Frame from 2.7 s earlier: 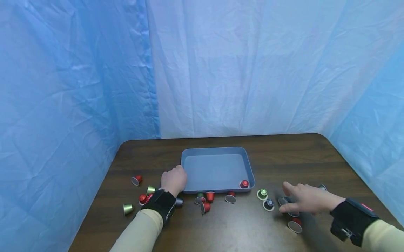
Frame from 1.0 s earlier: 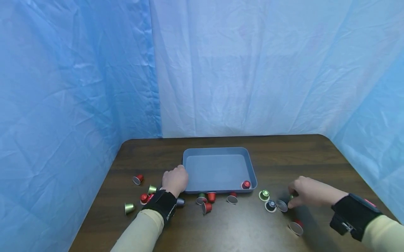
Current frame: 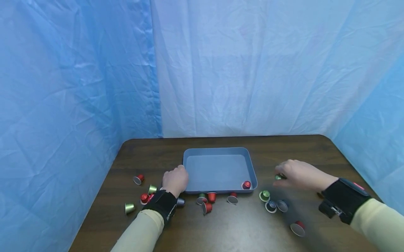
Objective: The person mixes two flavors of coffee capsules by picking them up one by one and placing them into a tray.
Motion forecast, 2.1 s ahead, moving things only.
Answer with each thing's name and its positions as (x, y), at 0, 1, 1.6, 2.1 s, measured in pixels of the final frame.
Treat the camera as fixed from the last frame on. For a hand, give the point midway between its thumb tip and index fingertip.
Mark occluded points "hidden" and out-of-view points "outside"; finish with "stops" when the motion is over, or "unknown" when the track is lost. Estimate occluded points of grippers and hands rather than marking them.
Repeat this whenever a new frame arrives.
green coffee capsule: (279, 177) (263, 171) (253, 168) (247, 168)
right hand: (274, 183) (259, 174) (248, 171) (242, 170)

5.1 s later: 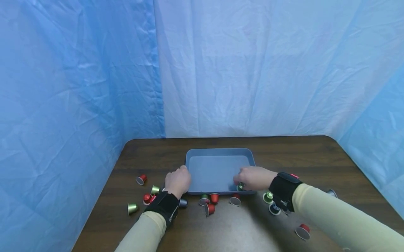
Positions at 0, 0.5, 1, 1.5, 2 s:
right hand: (238, 187) (237, 186) (238, 182) (243, 176) (252, 170)

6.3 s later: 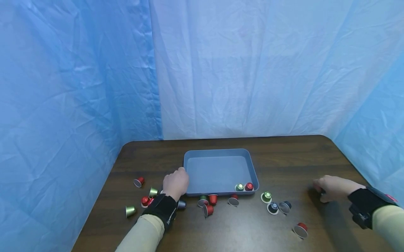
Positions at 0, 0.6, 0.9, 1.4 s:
dark blue-gray coffee capsule: (323, 190) (314, 183) (306, 177) (292, 169)
right hand: (316, 195) (307, 189) (299, 183) (286, 175)

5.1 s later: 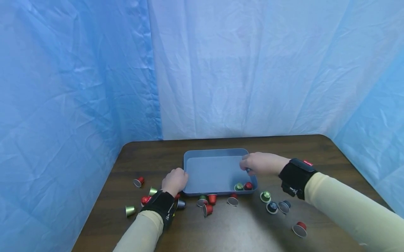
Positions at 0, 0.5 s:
dark blue-gray coffee capsule: (249, 170) (242, 175)

